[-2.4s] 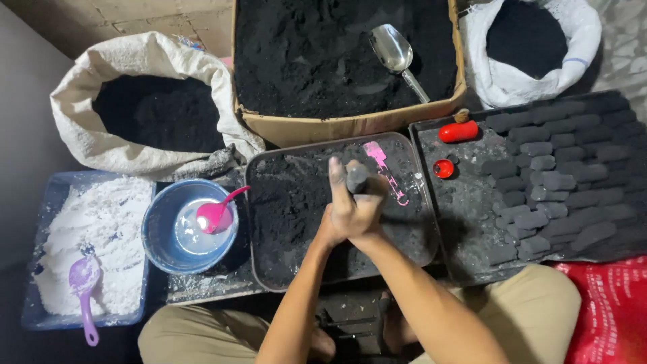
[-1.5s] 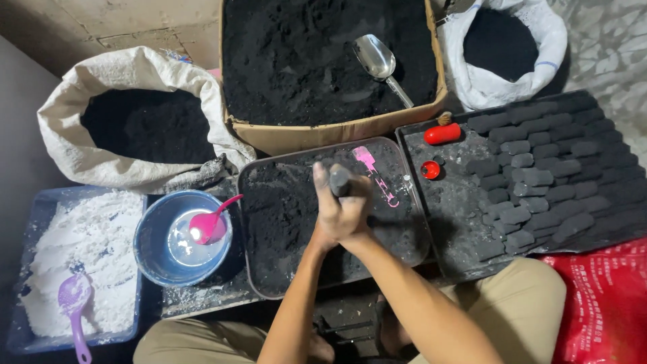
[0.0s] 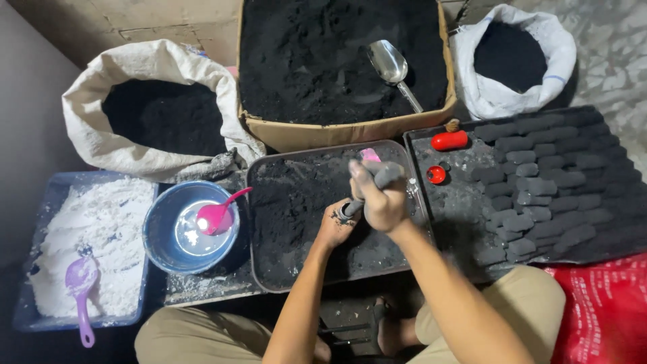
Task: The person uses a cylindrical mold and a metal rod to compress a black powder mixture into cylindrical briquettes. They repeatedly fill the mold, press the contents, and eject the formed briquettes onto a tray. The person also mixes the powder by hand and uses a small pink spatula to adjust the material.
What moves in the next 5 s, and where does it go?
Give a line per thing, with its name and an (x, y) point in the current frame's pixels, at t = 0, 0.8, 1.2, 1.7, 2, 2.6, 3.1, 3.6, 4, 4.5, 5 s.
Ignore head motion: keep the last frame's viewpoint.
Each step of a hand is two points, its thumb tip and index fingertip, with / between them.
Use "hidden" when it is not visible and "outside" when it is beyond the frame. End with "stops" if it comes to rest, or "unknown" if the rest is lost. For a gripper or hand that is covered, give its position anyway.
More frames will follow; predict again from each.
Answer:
gray metal rod: (369, 191) (366, 184) (354, 189) (367, 185) (378, 185) (389, 194) (376, 188) (365, 192) (372, 193) (366, 192) (377, 199)
right hand: (350, 161)/(364, 202) (339, 171)/(358, 195) (326, 182)/(347, 204) (342, 164)/(360, 192) (372, 149)/(372, 186) (376, 158)/(389, 191) (359, 161)/(365, 197) (335, 182)/(355, 210) (345, 173)/(362, 203) (342, 164)/(353, 202) (356, 166)/(366, 210)

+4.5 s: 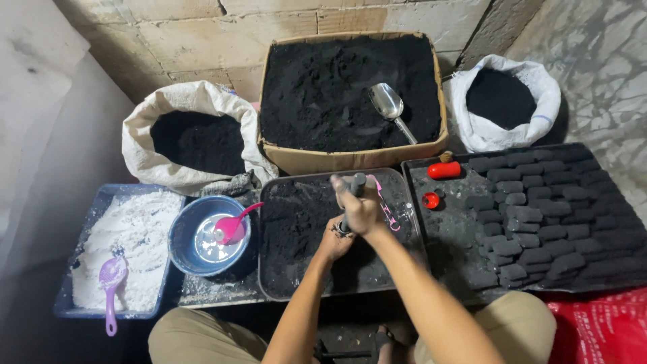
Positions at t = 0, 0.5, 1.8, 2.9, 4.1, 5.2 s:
left hand: (355, 229)/(355, 230) (357, 231)/(356, 229) (349, 243)/(339, 230) (347, 243)/(339, 230) stops
right hand: (332, 178)/(341, 210) (342, 179)/(349, 215) (337, 186)/(351, 211) (340, 178)/(343, 208) (340, 180)/(353, 205) (325, 178)/(331, 208)

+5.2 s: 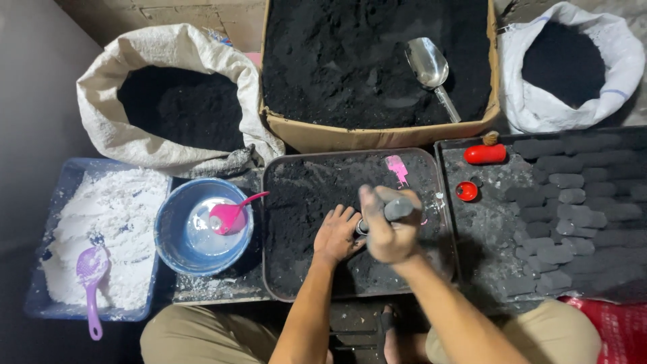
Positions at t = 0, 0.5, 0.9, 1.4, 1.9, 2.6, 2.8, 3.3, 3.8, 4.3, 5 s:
gray metal rod: (386, 215) (407, 219) (406, 206) (382, 221) (398, 209) (415, 225) (403, 225) (401, 208) (374, 221) (404, 200) (406, 211)
left hand: (363, 244)/(356, 225) (363, 241)/(357, 225) (364, 242)/(357, 224) (364, 243)/(357, 224) (364, 241)/(358, 224) (365, 242)/(357, 224) (365, 242)/(357, 223) (364, 242)/(357, 223) (362, 240)/(353, 226) (363, 242)/(357, 223) (381, 230)/(374, 224)
right hand: (363, 190)/(369, 230) (397, 188)/(394, 232) (379, 188)/(403, 229) (364, 196)/(367, 235) (385, 178)/(381, 220) (395, 201)/(401, 243) (382, 197)/(394, 242) (381, 182)/(392, 224) (346, 221)/(372, 245) (377, 189)/(401, 217) (388, 182)/(394, 228)

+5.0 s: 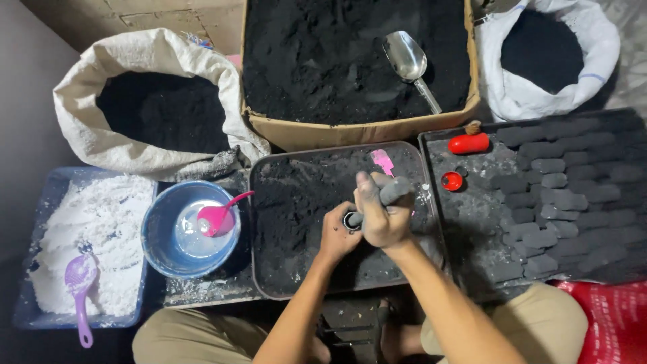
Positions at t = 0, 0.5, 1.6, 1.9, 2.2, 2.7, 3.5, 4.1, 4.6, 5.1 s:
gray metal rod: (379, 201) (383, 202) (348, 201) (354, 201) (358, 221) (374, 204) (376, 214) (380, 202) (366, 196) (378, 207)
left hand: (366, 224)/(359, 218) (370, 220)/(362, 225) (366, 230)/(357, 232) (369, 225)/(360, 227) (369, 222)/(360, 223) (369, 218)/(361, 225) (368, 221)/(362, 222) (369, 217)/(360, 223) (367, 221)/(354, 227) (367, 223)/(361, 226)
right hand: (360, 174)/(369, 219) (362, 173)/(377, 215) (321, 184)/(337, 216) (324, 192)/(339, 214) (318, 202)/(351, 241) (348, 176)/(362, 220) (349, 189)/(364, 230) (354, 187)/(376, 221) (343, 174)/(357, 213) (369, 172)/(382, 217)

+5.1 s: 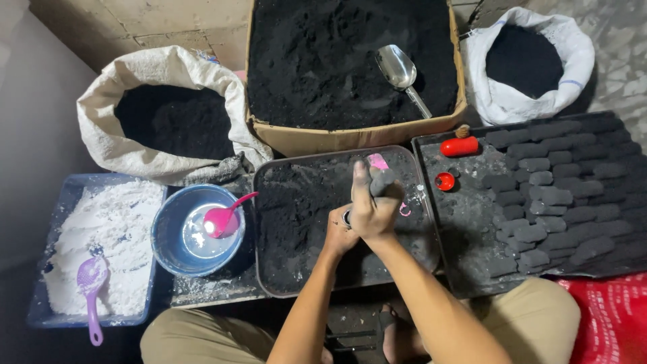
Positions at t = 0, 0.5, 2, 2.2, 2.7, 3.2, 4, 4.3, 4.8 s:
gray metal rod: (370, 194) (383, 191) (384, 196) (383, 187) (371, 183) (385, 200) (377, 207) (369, 197) (361, 188)
right hand: (361, 163)/(373, 204) (367, 163)/(379, 195) (366, 174)/(373, 210) (365, 164)/(377, 197) (351, 156)/(358, 192) (360, 172)/(371, 210) (357, 178)/(362, 219) (344, 175)/(357, 211) (346, 168)/(348, 207)

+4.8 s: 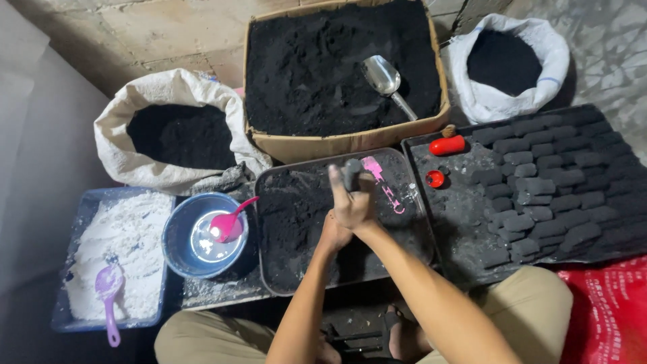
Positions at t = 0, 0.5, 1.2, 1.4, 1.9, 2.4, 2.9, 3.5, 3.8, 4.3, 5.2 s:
gray metal rod: (350, 182) (354, 189) (366, 188) (360, 195) (358, 188) (358, 192) (343, 183) (356, 190) (356, 183) (353, 193) (364, 187)
right hand: (335, 165)/(339, 200) (333, 171)/(341, 200) (343, 171)/(359, 195) (335, 177)/(341, 205) (340, 168)/(345, 200) (331, 188)/(350, 211) (322, 169)/(337, 198) (328, 182)/(348, 206) (341, 166)/(346, 197) (326, 190)/(348, 211) (341, 172)/(352, 200)

